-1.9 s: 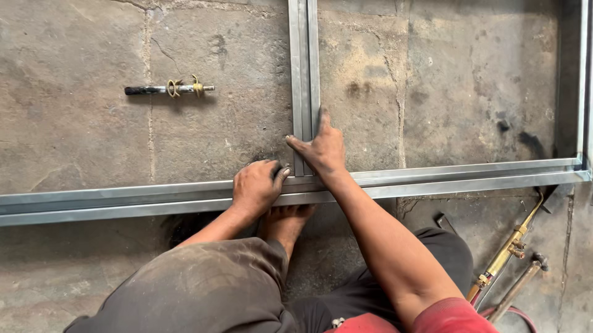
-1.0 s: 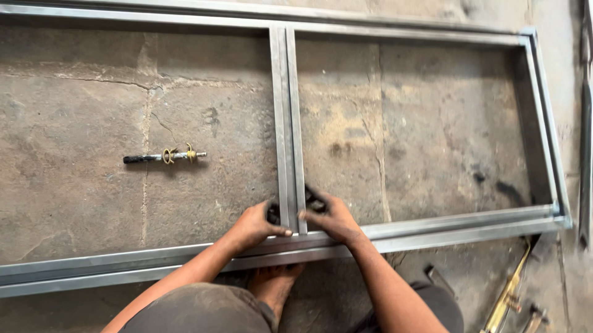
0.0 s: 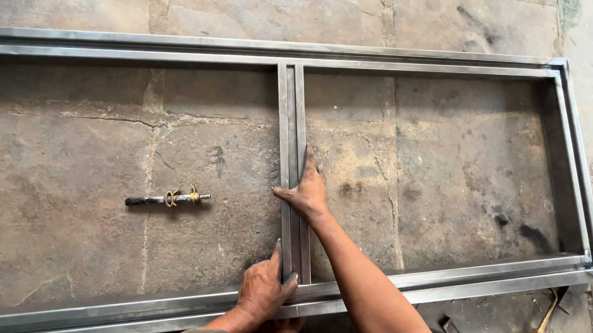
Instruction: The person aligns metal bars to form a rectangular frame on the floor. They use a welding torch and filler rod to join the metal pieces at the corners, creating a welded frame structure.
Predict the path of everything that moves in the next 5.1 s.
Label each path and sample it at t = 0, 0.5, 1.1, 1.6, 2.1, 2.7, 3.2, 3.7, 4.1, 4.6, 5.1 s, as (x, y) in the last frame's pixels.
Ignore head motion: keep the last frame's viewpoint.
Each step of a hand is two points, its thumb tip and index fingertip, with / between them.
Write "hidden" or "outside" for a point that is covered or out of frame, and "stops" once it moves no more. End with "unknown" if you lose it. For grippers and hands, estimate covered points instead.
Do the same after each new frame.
short grooved steel crossbar: (294, 172) (292, 172) (293, 165) (292, 173) (290, 167) (290, 189) (294, 224) (295, 239) stops
left hand: (296, 276)/(276, 238) (297, 278)/(278, 241) (294, 277)/(275, 238) (296, 280)/(275, 240) (297, 277)/(275, 239) (296, 273)/(274, 240) (299, 269)/(277, 245) (299, 272)/(278, 248) stops
right hand: (272, 189)/(315, 143) (271, 189)/(315, 146) (273, 139)/(329, 99) (264, 163)/(310, 109) (270, 164)/(310, 115) (306, 227)/(311, 210) (304, 287)/(311, 272) (307, 289)/(311, 273) (314, 302)/(312, 278) (314, 301)/(312, 287) (315, 298)/(312, 285)

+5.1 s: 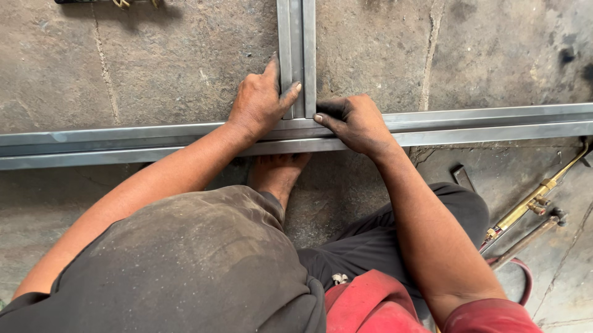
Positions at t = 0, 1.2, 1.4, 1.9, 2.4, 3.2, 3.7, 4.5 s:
short grooved steel crossbar: (296, 33) (300, 43) (303, 31) (308, 19) (306, 26) (300, 47) (293, 61) (295, 4)
left hand: (299, 86)/(279, 56) (298, 82)/(282, 56) (300, 80)/(285, 54) (304, 87)/(279, 49) (299, 93)/(277, 70) (288, 119)/(282, 76) (282, 120)/(280, 75) (279, 111)/(277, 83)
right hand: (318, 118)/(317, 104) (351, 88)/(342, 75) (339, 101)/(330, 90) (325, 113)/(318, 72) (328, 112)/(319, 79) (318, 118)/(314, 87) (314, 118)/(317, 93) (316, 112)/(318, 88)

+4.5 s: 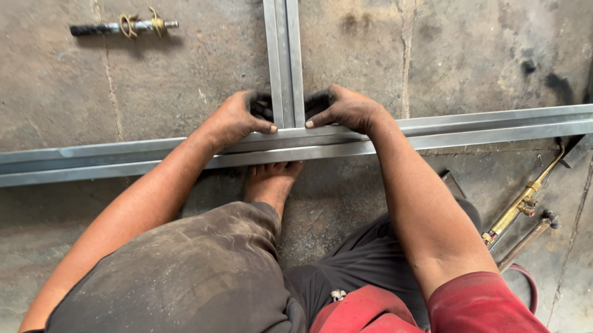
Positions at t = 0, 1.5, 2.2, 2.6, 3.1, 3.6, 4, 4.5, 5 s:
short grooved steel crossbar: (283, 35) outside stops
brass welding torch: (528, 194) (528, 194) (528, 194) (512, 183) (532, 178) (391, 104) (278, 7) outside (242, 23)
metal spark lighter with yellow wire: (125, 27) (125, 27) (125, 27) (125, 27) (125, 27) (125, 27) outside outside (162, 10)
thin filler rod: hidden (536, 161) (559, 190) (527, 167) (482, 95) outside outside stops
left hand: (274, 130)/(270, 105) (263, 100)/(253, 93) (264, 79)/(259, 75) (261, 25)/(261, 22) outside (147, 55)/(140, 42) outside (117, 11)/outside (208, 65)/(189, 33)
right hand: (309, 128)/(308, 107) (498, 195)/(501, 200) (517, 201)/(521, 206) (478, 186)/(486, 193) (467, 205)/(508, 197) (396, 135)/(406, 108) (398, 126)/(392, 63) (292, 43)/(295, 25) (247, 64)/(249, 49)

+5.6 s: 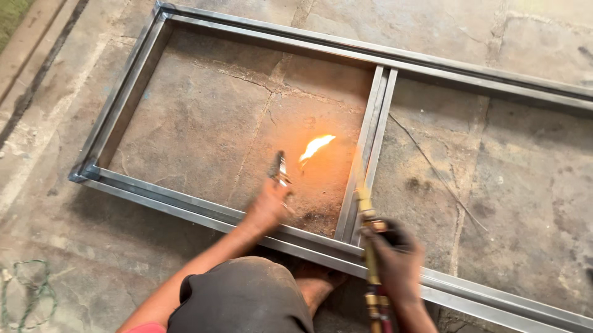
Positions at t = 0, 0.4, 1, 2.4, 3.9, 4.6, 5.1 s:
brass welding torch: (366, 211) (444, 202) (397, 195) (400, 207) (556, 250) (493, 316) outside
metal spark lighter with yellow wire: (282, 176) (247, 155) stops
thin filler rod: (435, 172) (435, 172) (435, 172) (435, 172) hidden (265, 133) (276, 127)
left hand: (289, 210)/(290, 192) (329, 192)/(334, 180) (407, 224)/(432, 204) (420, 229)/(439, 215) unknown
right hand: (368, 232)/(371, 220) (444, 231)/(451, 214) (403, 231)/(408, 216) (409, 236)/(410, 223) (584, 249)/(557, 217) outside/(493, 315) outside

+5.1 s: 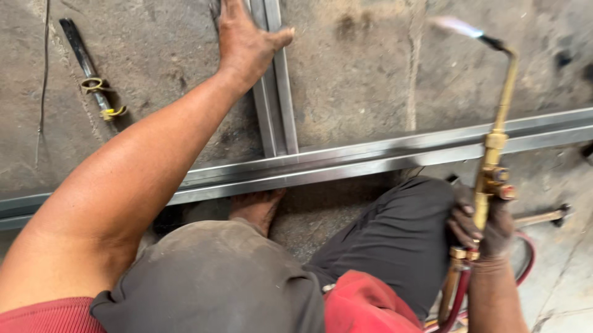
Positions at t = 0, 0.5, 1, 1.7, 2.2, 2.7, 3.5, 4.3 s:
brass welding torch: (491, 157) (507, 160) (501, 158) (484, 155) (373, 205) (352, 211) (352, 214) (312, 229)
left hand: (291, 29)/outside (290, 31)/outside (292, 31)/outside (286, 27)/(264, 15) (285, 25)/(266, 22) (284, 28)/(265, 22) unknown
right hand: (509, 197)/(480, 203) (523, 201)/(488, 212) (520, 197)/(482, 211) (501, 201)/(484, 173) (391, 249)/(387, 209) (374, 253)/(366, 213) (372, 259)/(362, 216) (336, 271)/(322, 229)

